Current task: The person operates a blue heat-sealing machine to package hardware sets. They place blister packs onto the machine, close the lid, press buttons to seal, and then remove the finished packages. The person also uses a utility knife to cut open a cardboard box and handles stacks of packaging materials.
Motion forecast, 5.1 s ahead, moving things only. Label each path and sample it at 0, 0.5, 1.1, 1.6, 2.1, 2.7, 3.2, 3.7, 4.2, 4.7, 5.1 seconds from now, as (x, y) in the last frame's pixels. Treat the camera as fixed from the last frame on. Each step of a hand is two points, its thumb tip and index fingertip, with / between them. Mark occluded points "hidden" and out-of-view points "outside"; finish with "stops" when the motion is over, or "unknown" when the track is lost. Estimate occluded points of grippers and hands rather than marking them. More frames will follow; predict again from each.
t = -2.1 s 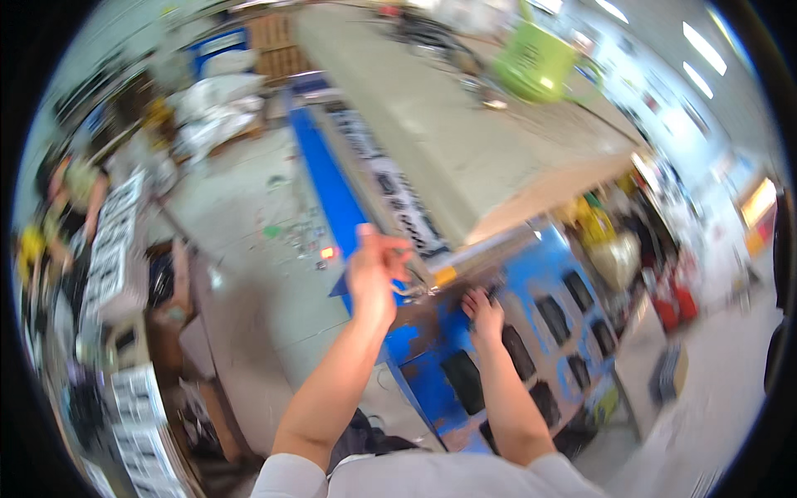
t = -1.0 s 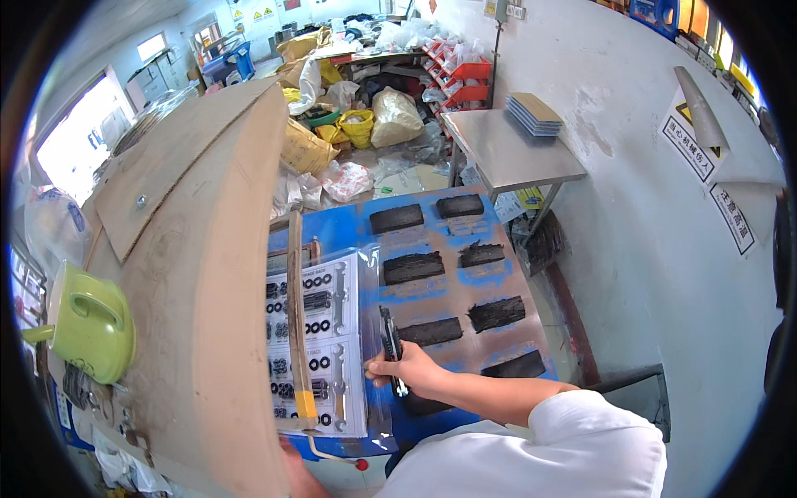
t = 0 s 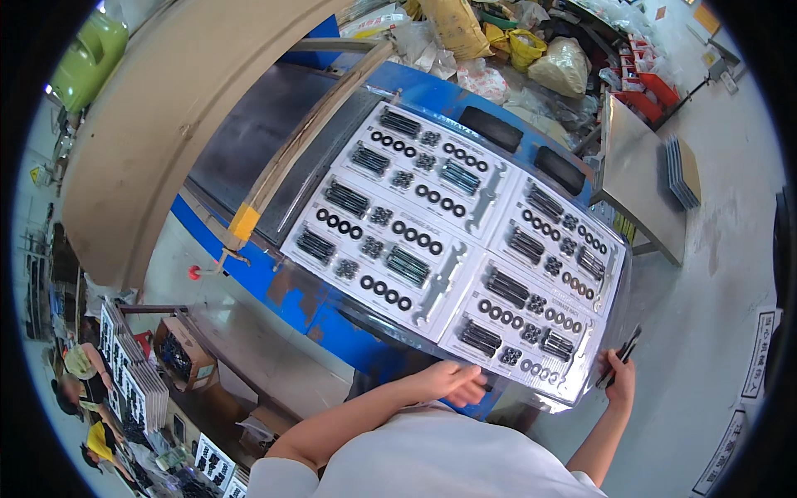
black utility knife: (620, 356) (467, 109) (473, 89) (320, 158) (389, 130) (458, 109) (477, 89) (316, 165) hidden hidden hidden
film-sealed sheet of four hardware packs: (461, 243) (419, 228) (433, 238) (397, 226) (397, 226) (405, 220) (414, 226) (301, 251) stops
metal film clamp frame: (299, 137) (299, 137) (299, 137) (303, 176) (302, 167) (301, 157) (301, 157) (319, 174) hidden hidden hidden
clamp lever with red knob: (205, 271) (205, 271) (205, 271) (212, 288) (215, 281) (219, 272) (219, 272) (233, 279) (226, 275) (213, 277) (202, 278)
left hand: (469, 366)/(474, 378) (305, 263)/(312, 270) (291, 280)/(306, 286) (200, 276)/(217, 285) (218, 264)/(218, 268) (295, 279)/(307, 280) (244, 282)/(265, 278) (203, 265)/(212, 262) (218, 244)/(218, 248) (218, 254)/(218, 255) (208, 282)/(213, 280)
right hand: (612, 350)/(613, 354) (463, 115)/(472, 108) (461, 106)/(473, 111) (324, 168)/(331, 154) (323, 229)/(308, 220) (450, 118)/(464, 118) (454, 98)/(468, 104) (313, 172)/(321, 156) (322, 231)/(308, 221) (377, 164)/(369, 160) (453, 88)/(454, 83)

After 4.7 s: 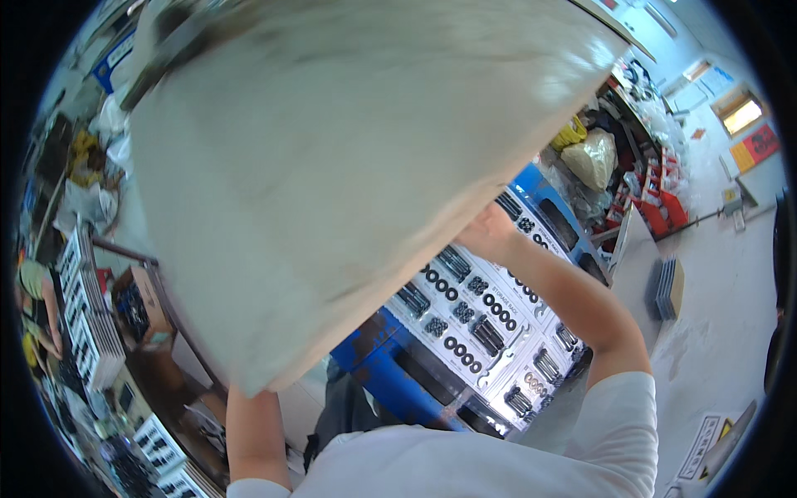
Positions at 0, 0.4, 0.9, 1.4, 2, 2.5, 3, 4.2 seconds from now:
clamp lever with red knob: (288, 166) (310, 47) outside stops
left hand: (271, 259)/(267, 259) (250, 289)/(252, 285) (226, 223)/(229, 221) (238, 232)/(228, 218) outside outside outside (151, 495)/(150, 488)
right hand: (469, 227)/(462, 219) (543, 176)/(543, 171) (362, 362)/(359, 343) (436, 361)/(441, 339) (229, 455)/(231, 454) (216, 478)/(219, 470) (216, 474)/(220, 469) (169, 472)/(172, 469)

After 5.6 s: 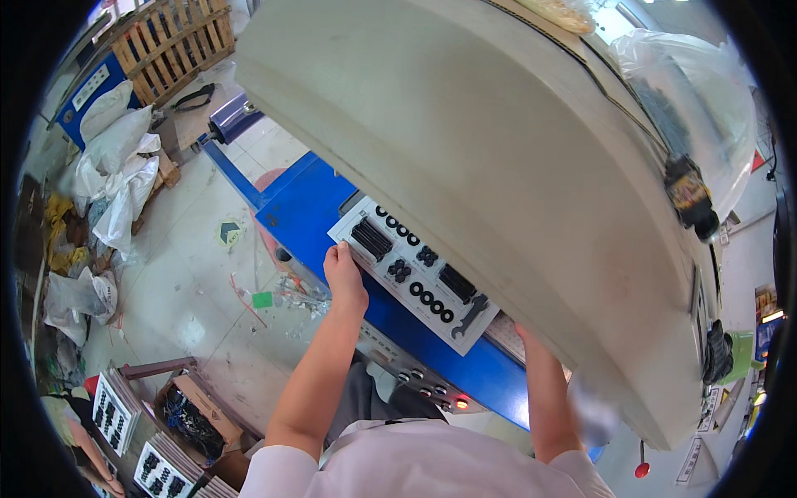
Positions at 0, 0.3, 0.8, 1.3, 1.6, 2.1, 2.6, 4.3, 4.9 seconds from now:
white card with bolts, washers and wrench: (417, 268) (405, 279) (414, 268) (489, 332) (498, 347) (492, 339) (507, 346) (567, 297) (563, 276)
white card with bolts, washers and wrench: hidden hidden hidden (382, 249) (382, 249) (382, 249) (406, 262) (484, 194) (488, 177)
left hand: (338, 241)/(350, 243) (343, 245)/(344, 249) (360, 252)/(365, 252) (460, 336)/(461, 335) (473, 355)/(473, 352) (426, 326)/(419, 331) (375, 262)/(369, 231) (404, 217)/(388, 186) (330, 344)/(323, 335)
right hand: (522, 287)/(522, 282) (533, 290)/(534, 284) (515, 257)/(517, 251) (569, 305)/(571, 298) (575, 321)/(578, 314) (572, 329)/(576, 322) (565, 374)/(565, 366) (557, 370)/(563, 370) (564, 367)/(573, 364)

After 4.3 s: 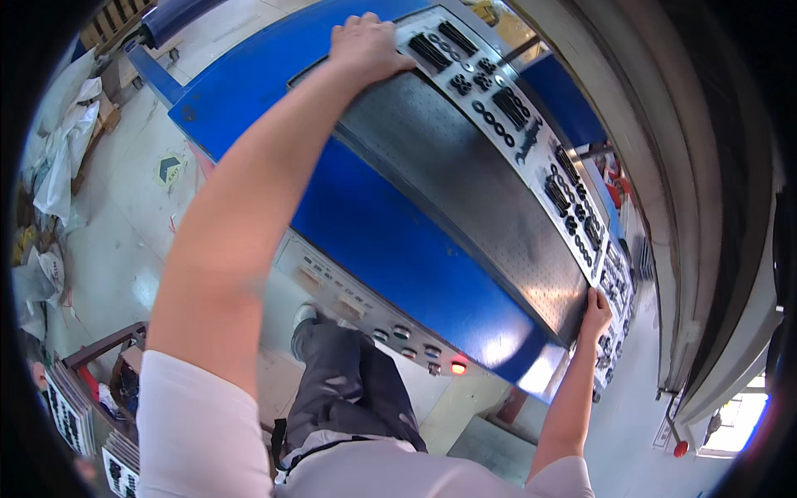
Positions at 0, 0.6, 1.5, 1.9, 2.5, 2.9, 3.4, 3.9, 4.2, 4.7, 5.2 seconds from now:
white card with bolts, washers and wrench: (575, 214) (564, 196) (564, 196) (564, 196) (564, 196) (564, 196) (564, 196) (564, 196) hidden hidden hidden
white card with bolts, washers and wrench: hidden hidden outside outside outside outside outside (402, 428) (432, 300) (407, 303) (510, 397)
left hand: (402, 61)/(383, 31) (294, 221)/(282, 193) outside outside outside outside outside (282, 446)/(294, 435) (319, 280)/(329, 285) (322, 250)/(331, 262) (465, 396)/(468, 389)
right hand: (591, 288)/(594, 291) (595, 286)/(603, 282) outside outside outside outside outside (502, 359)/(499, 352) (528, 273)/(523, 270) (558, 291)/(554, 287) (605, 360)/(601, 356)

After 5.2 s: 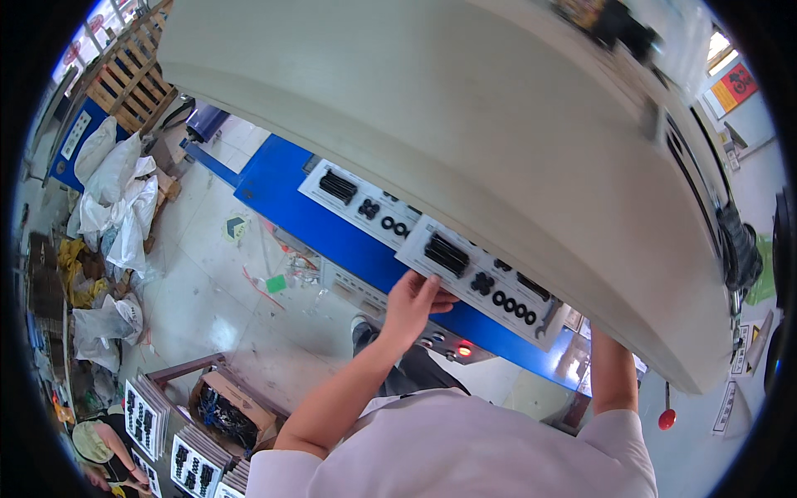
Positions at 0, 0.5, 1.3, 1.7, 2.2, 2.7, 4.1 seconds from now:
white card with bolts, washers and wrench: (483, 280) (519, 299) (503, 290) (519, 284) (525, 272) (521, 279) (541, 270)
white card with bolts, washers and wrench: (361, 202) (361, 202) (361, 202) (361, 202) (391, 175) (383, 184) (545, 320)
left hand: (435, 275)/(444, 275) (475, 292)/(477, 293) (442, 273)/(445, 283) (328, 218)/(305, 206) (320, 183)/(303, 162) (326, 181)/(305, 160) (569, 346)/(555, 341)
right hand: (591, 249)/(589, 247) (591, 269)/(589, 266) (506, 257)/(506, 250) (577, 323)/(580, 313) (564, 331)/(572, 321) (566, 325)/(574, 314) (595, 455)/(596, 449)

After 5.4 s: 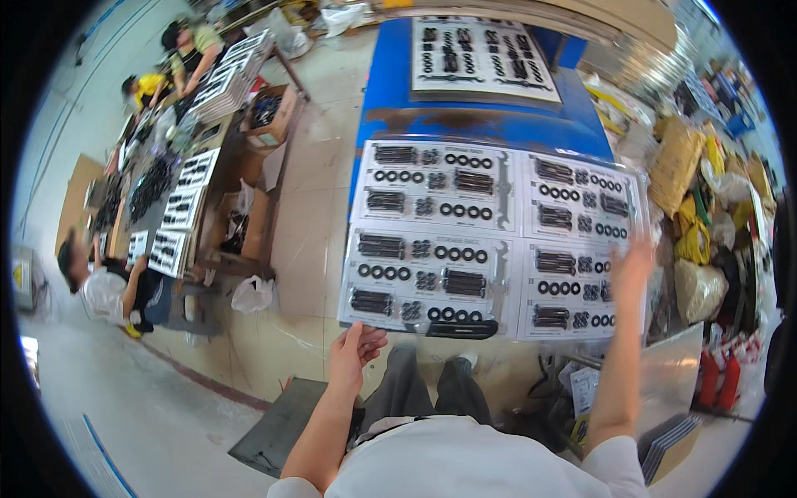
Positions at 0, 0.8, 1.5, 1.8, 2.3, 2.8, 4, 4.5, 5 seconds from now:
black utility knife: (457, 329) (476, 317) (377, 318) (461, 322) (536, 336) (661, 333) (483, 169) (634, 186) (632, 189)
film-sealed sheet of four hardware packs: (504, 243) (489, 229) (490, 233) (507, 244) (507, 244) (507, 244) (499, 255) (505, 255) (488, 264)
strip of clear plastic film: hidden hidden hidden (444, 328) (441, 375) (534, 365) hidden hidden hidden
left hand: (357, 323)/(368, 327) (361, 321)/(372, 324) (354, 317)/(368, 323) (358, 359)/(370, 357) (366, 401)/(369, 416) (328, 319)/(327, 319) (363, 146)/(360, 151) (336, 142)/(338, 145) (623, 164)/(610, 146)
right hand: (609, 259)/(624, 235) (466, 329)/(463, 303) (370, 332)/(378, 319) (456, 338)/(468, 327) (536, 353)/(537, 337) (658, 338)/(660, 335) (499, 176)/(496, 162) (637, 191)/(637, 181) (640, 194)/(638, 181)

